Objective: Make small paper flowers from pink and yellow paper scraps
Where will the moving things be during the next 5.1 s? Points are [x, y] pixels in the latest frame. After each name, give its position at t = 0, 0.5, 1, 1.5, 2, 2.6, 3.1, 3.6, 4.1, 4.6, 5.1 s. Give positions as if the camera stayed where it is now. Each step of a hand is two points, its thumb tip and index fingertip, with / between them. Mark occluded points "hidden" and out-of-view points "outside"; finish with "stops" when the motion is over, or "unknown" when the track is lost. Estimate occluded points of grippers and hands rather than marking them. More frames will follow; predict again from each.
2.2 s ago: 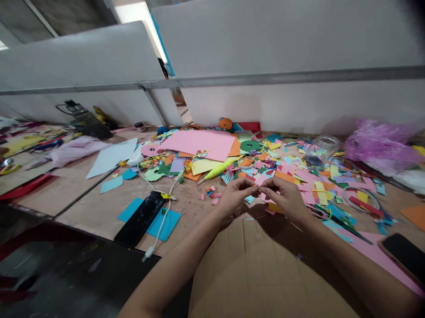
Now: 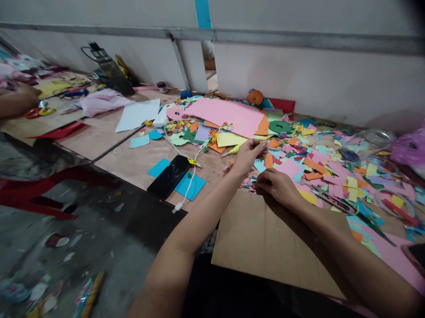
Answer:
small pink paper strip: hidden [287, 165] [288, 165] [292, 164] stops
left hand: [268, 141]/[265, 144] [293, 162]/[284, 165] [294, 162]/[284, 164] [294, 163]/[286, 164] [292, 161]/[284, 160] [294, 162]/[287, 162] stops
right hand: [260, 183]/[258, 184] [294, 166]/[286, 169] [292, 167]/[289, 165] [300, 162]/[299, 165] [299, 164]/[296, 160] [298, 166]/[298, 168] stops

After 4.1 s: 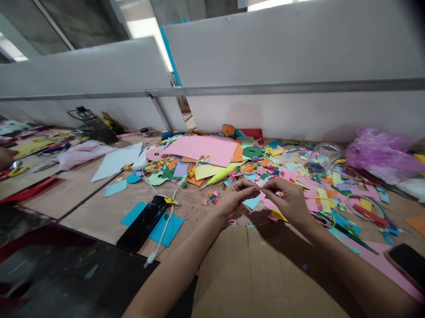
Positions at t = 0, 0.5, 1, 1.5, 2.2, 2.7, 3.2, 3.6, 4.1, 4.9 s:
right hand: [263, 190]/[263, 190] [263, 190]/[263, 192] [263, 190]/[263, 191] [263, 189]/[263, 191] [262, 189]/[262, 190] [261, 189]/[261, 193] [261, 187]/[261, 190] [260, 188]/[262, 194] [261, 188]/[262, 192] [282, 180]/[279, 182]

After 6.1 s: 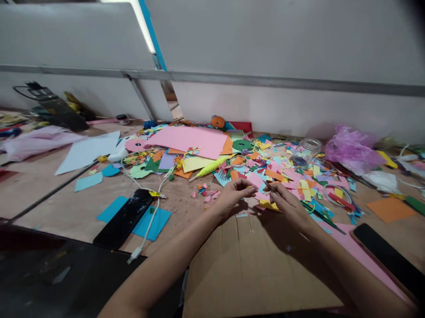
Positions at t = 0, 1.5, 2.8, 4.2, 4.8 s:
pink-handled scissors: [276, 194] [273, 196] [265, 195] hidden hidden
right hand: [271, 191]/[264, 190] [270, 196]/[264, 196] [272, 196]/[267, 191] [256, 188]/[256, 187] [253, 193]/[255, 188]

